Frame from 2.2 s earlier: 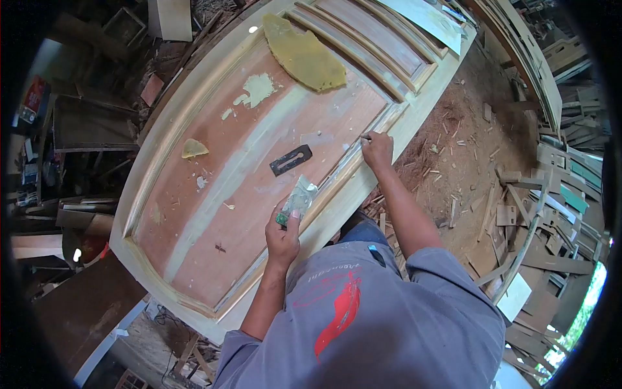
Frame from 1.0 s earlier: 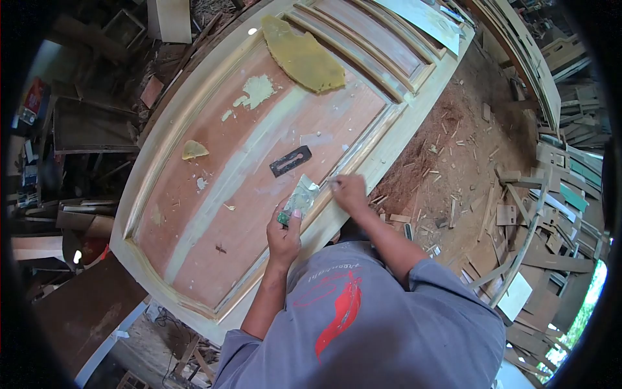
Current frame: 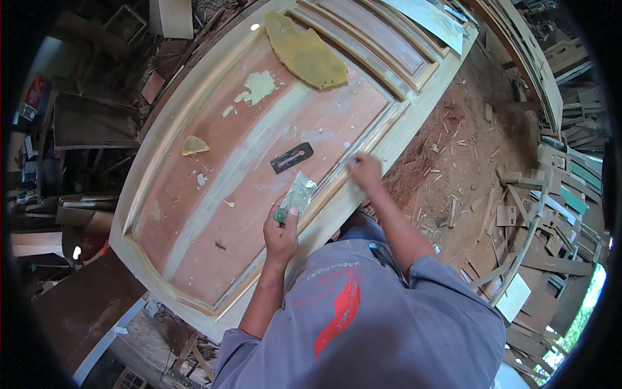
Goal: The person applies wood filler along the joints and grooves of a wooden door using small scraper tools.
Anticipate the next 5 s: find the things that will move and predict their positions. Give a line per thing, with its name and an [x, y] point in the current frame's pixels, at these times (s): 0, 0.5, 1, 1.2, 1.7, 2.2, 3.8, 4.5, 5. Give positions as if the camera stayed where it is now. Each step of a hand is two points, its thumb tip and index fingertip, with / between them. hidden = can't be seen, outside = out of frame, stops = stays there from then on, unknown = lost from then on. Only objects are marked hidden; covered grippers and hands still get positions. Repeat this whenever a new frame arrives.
small narrow metal scraper: [352, 159] [380, 126] [373, 131] [372, 132] [351, 155] [366, 142] [363, 140] [338, 176] [334, 177]
right hand: [347, 161]/[351, 158] [375, 129]/[378, 127] [369, 134]/[374, 132] [368, 135]/[373, 133] [350, 158]/[352, 158] [360, 144]/[364, 142] [358, 145]/[361, 142] [339, 176]/[338, 174] [341, 186]/[338, 175]

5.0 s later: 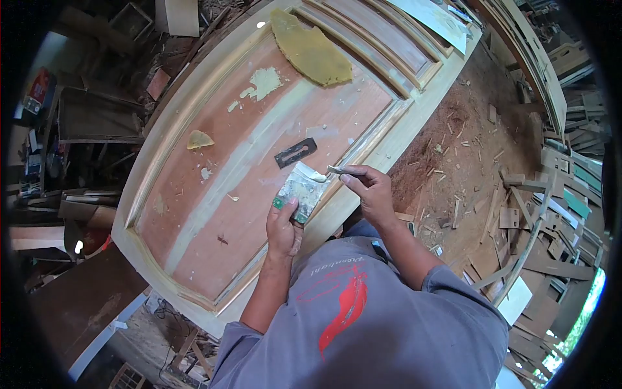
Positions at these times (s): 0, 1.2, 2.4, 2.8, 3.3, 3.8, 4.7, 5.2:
wide green-handled putty scraper: [301, 192] [322, 191] [306, 200] stops
small narrow metal scraper: [337, 170] [347, 174] [327, 183] [353, 151] [324, 188] [359, 146] [372, 135] [370, 136]
left hand: [293, 198]/[295, 183] [318, 209]/[319, 188] [304, 213]/[301, 194] stops
right hand: [344, 178]/[342, 168] [357, 178]/[354, 172] [332, 183]/[332, 180] [354, 155]/[354, 152] [327, 189]/[326, 185] [358, 151]/[359, 148] [372, 137]/[374, 135] [368, 139]/[370, 138]

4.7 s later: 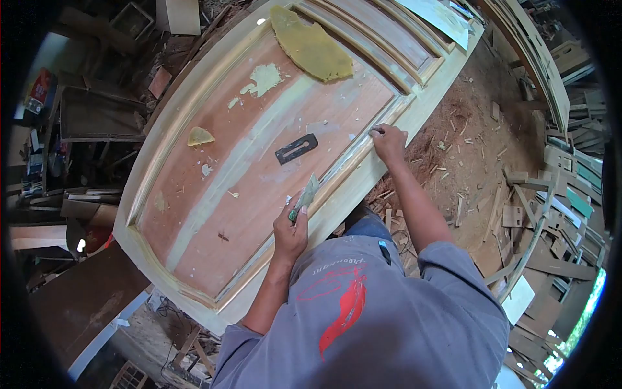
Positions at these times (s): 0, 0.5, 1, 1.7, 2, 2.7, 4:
wide green-handled putty scraper: [305, 195] [304, 194] [303, 193] [298, 194] [302, 190] [304, 204] [326, 188]
small narrow metal scraper: [373, 130] [372, 131] [345, 161] [384, 125] [362, 143] [339, 196] [359, 187]
left hand: [304, 210]/[301, 193] [303, 208]/[301, 190] [300, 207]/[299, 190] [297, 207]/[294, 190] [296, 197]/[299, 183] [288, 210]/[302, 191] [321, 206]/[305, 181]
right hand: [373, 132]/[375, 130] [369, 135]/[371, 133] [347, 162]/[348, 161] [378, 127]/[379, 124] [368, 148]/[366, 141] [353, 198]/[349, 192] [367, 183]/[360, 181]

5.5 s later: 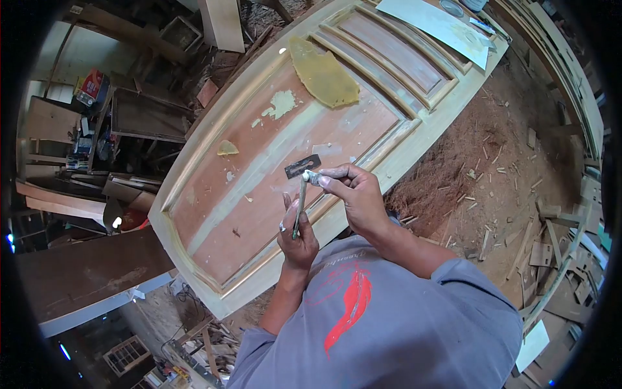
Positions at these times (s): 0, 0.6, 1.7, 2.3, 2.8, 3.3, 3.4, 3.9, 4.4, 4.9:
wide green-handled putty scraper: [300, 204] [296, 202] [247, 225] [258, 223] [263, 222] [260, 222] [261, 221] [263, 222] [266, 221] [269, 221]
small narrow metal scraper: [314, 178] [313, 181] [280, 198] [331, 191] [307, 209] [335, 184] [327, 191] [344, 179] [326, 193] [350, 175]
left hand: [303, 215]/[297, 203] [300, 214]/[288, 203] [250, 234]/[241, 225] [255, 234]/[253, 222] [258, 231]/[256, 221] [257, 231]/[255, 221] [257, 231]/[256, 221] [258, 231]/[257, 221] [260, 231]/[260, 221] [263, 232]/[263, 221]
right hand: [322, 181]/[320, 172] [323, 184]/[321, 176] [285, 204]/[287, 196] [328, 193]/[331, 189] [310, 210]/[311, 208] [334, 187]/[335, 186] [327, 194]/[327, 193] [340, 183]/[341, 182] [326, 196]/[325, 194] [346, 178]/[348, 176]

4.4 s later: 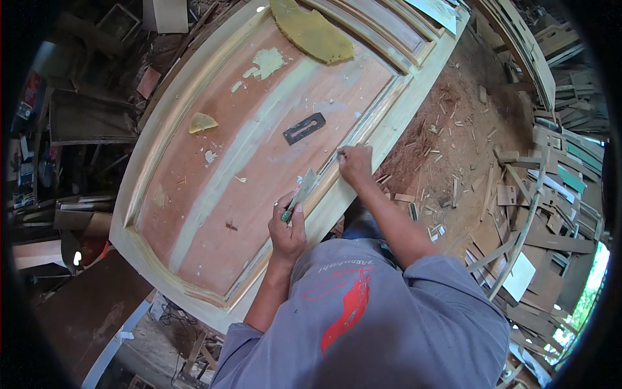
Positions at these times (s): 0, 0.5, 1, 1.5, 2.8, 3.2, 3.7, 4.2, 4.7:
wide green-handled putty scraper: [302, 192] [304, 191] [308, 190] [305, 193] [319, 180] [349, 140] [370, 117] [331, 155] [292, 192]
small narrow metal scraper: [341, 153] [364, 129] [349, 143] [359, 135] [391, 115] [406, 82] [400, 77] [375, 110] [340, 155]
left hand: [298, 207]/[293, 194] [301, 207]/[295, 194] [304, 204]/[300, 191] [301, 208]/[296, 195] [317, 194]/[311, 183] [351, 151]/[342, 143] [373, 127]/[364, 120] [331, 168]/[324, 161] [292, 206]/[287, 196]
right hand: [341, 156]/[340, 153] [361, 133]/[361, 131] [349, 145]/[349, 144] [356, 139]/[357, 136] [389, 116]/[390, 114] [404, 83]/[405, 82] [400, 79]/[400, 77] [375, 112]/[374, 108] [340, 157]/[338, 154]

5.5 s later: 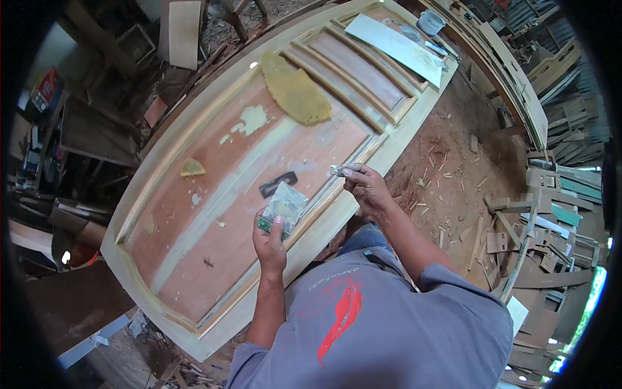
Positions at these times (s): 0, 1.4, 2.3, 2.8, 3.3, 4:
wide green-handled putty scraper: [283, 209] [434, 77] [394, 108] [303, 196] [271, 226] [263, 236]
small narrow metal scraper: [339, 171] [430, 54] [426, 75] [356, 159] [332, 184] [298, 221]
left hand: [278, 217]/[276, 205] [433, 76]/[428, 74] [393, 109]/[387, 106] [302, 201]/[297, 192] [266, 231]/[264, 221] [258, 241]/[258, 230]
right hand: [346, 171]/[343, 168] [432, 56]/[431, 56] [430, 77]/[427, 75] [357, 160]/[357, 158] [332, 185]/[334, 183] [300, 220]/[300, 217]

